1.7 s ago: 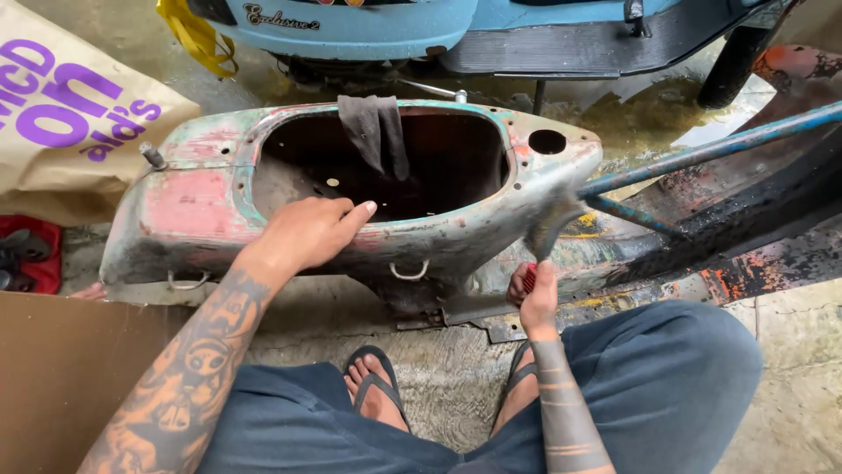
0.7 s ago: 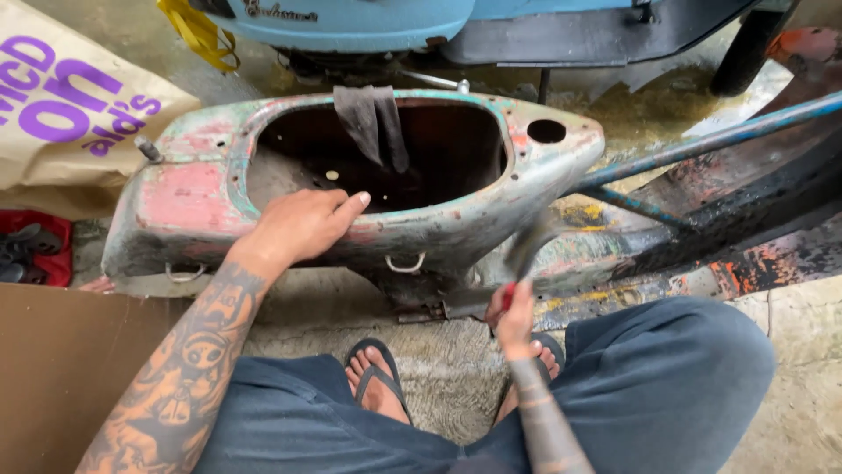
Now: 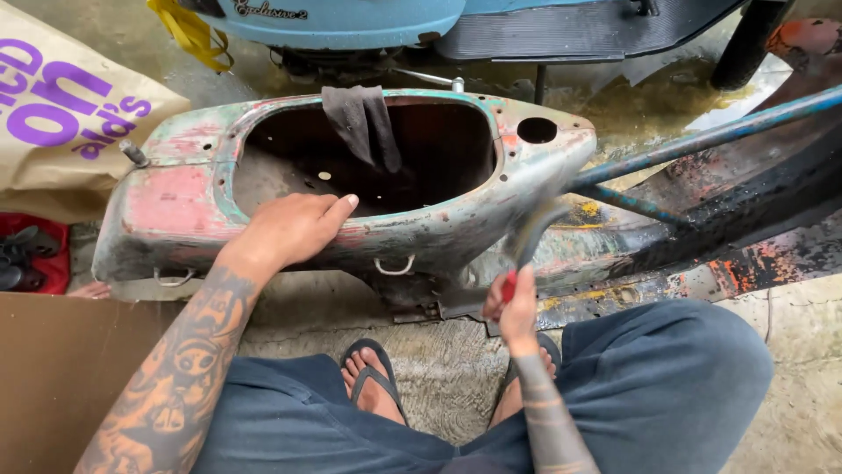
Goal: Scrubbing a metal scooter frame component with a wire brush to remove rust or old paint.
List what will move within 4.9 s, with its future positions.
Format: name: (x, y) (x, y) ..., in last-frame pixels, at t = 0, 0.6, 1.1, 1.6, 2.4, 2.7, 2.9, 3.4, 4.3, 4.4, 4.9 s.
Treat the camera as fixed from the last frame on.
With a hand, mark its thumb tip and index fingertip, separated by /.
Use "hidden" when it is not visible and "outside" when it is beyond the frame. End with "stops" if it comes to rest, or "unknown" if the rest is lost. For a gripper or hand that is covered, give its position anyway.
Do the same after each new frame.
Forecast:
wire brush with red handle: (522, 255) (519, 264) (536, 240) (501, 276) (502, 275) (497, 276) (519, 252) (513, 275) (545, 224) (526, 251) (519, 254)
left hand: (348, 193)/(329, 228) (351, 192)/(339, 218) (351, 193)/(340, 218) (348, 194)/(336, 220) (350, 197)/(337, 227) (348, 192)/(336, 221) (350, 192)/(335, 220) (348, 192)/(335, 222) (355, 194)/(345, 215) stops
right hand: (533, 265)/(495, 303) (532, 270)/(501, 310) (542, 256)/(509, 297) (518, 281)/(492, 323) (513, 284)/(486, 323) (514, 284)/(484, 323) (537, 264)/(496, 301) (540, 280)/(500, 323) (560, 241)/(518, 277) (542, 261)/(503, 294) (529, 264)/(496, 305)

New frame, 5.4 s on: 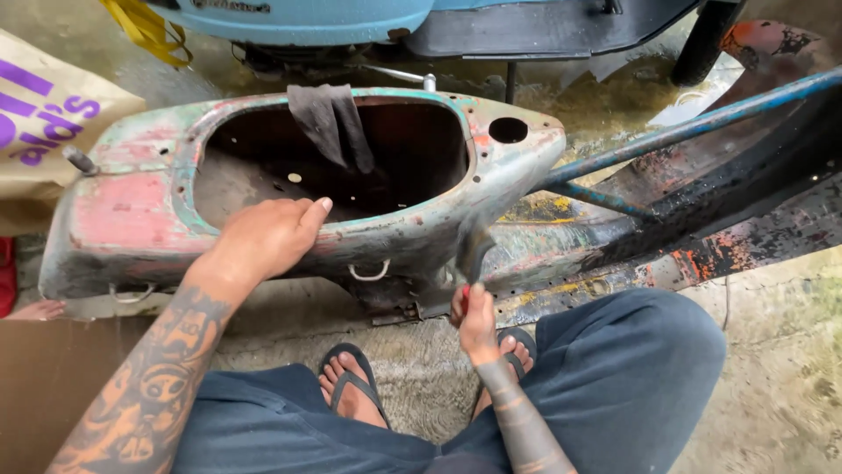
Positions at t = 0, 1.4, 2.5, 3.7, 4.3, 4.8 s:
wire brush with red handle: (470, 270) (455, 284) (473, 281) (473, 275) (444, 294) (428, 265)
right hand: (483, 277)/(459, 312) (470, 300)/(455, 338) (485, 287)/(462, 322) (486, 287)/(457, 326) (453, 311)/(439, 351) (440, 290)/(429, 335)

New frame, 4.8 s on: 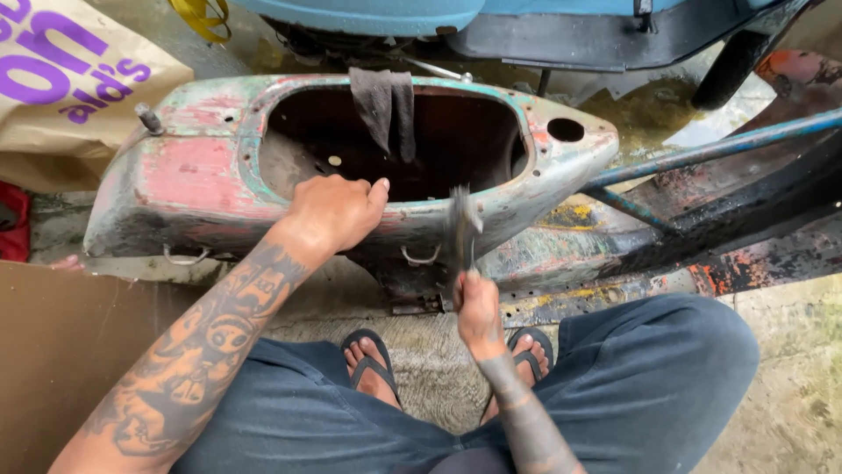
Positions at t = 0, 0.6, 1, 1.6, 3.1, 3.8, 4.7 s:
wire brush with red handle: (464, 250) (464, 267) (471, 264) (499, 275) (470, 296) (461, 277) (459, 287)
right hand: (475, 275)/(461, 317) (470, 285)/(467, 318) (474, 282)/(472, 313) (510, 286)/(487, 320) (477, 302)/(455, 324) (469, 291)/(440, 316) (467, 290)/(454, 322)

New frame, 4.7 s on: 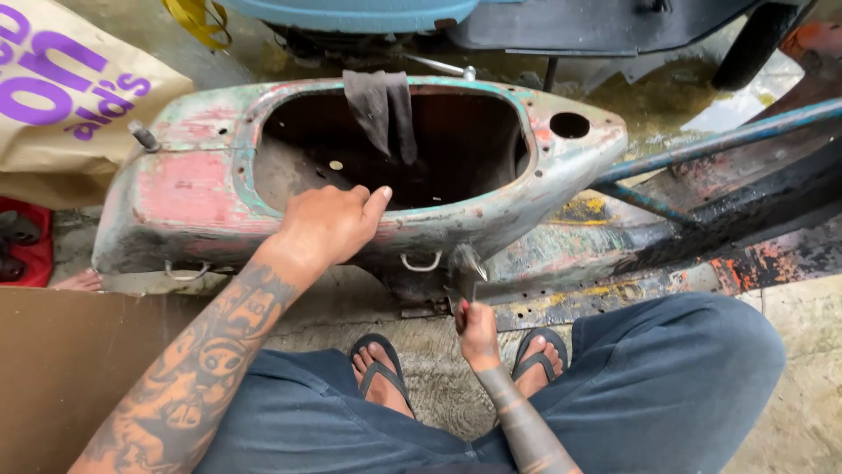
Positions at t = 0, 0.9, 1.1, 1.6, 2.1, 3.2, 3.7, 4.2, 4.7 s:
wire brush with red handle: (466, 286) (516, 266) (533, 254) (534, 257) (592, 246) (770, 31) (711, 98) (601, 194) (583, 205)
right hand: (474, 289)/(463, 322) (527, 275)/(494, 306) (535, 257)/(511, 291) (545, 272)/(511, 296) (588, 265)/(565, 259) (713, 53)/(715, 49) (697, 129)/(679, 127) (615, 190)/(599, 207) (593, 205)/(590, 212)

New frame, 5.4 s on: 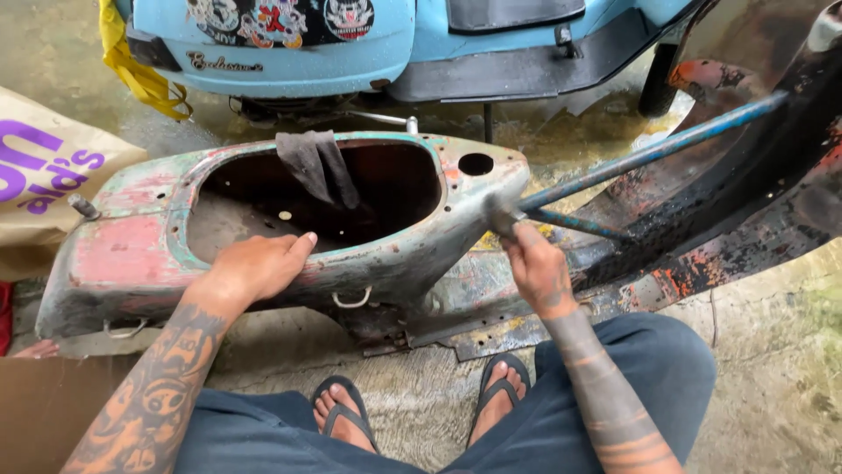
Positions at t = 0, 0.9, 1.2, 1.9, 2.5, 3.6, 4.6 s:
wire brush with red handle: (510, 232) (486, 255) (490, 257) (478, 275) (486, 258) (479, 261) (463, 291)
right hand: (510, 239)/(513, 234) (472, 264)/(474, 282) (479, 262)/(475, 282) (468, 279)/(467, 298) (467, 270)/(472, 277) (461, 277)/(461, 280) (447, 294)/(451, 302)

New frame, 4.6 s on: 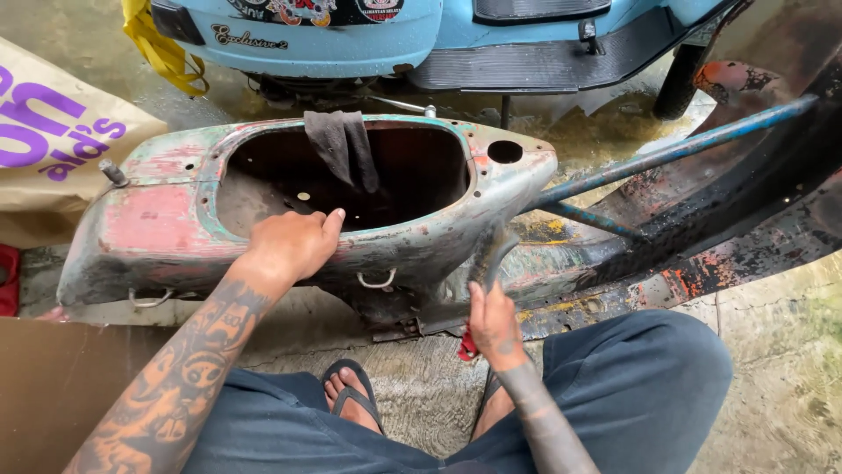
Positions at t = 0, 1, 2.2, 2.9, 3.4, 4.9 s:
wire brush with red handle: (485, 280) (498, 256) (483, 273) (470, 292) (490, 257) (471, 286)
right hand: (471, 282)/(472, 290) (480, 261)/(474, 274) (466, 277)/(467, 294) (454, 293)/(457, 302) (475, 263)/(472, 278) (463, 271)/(461, 280)

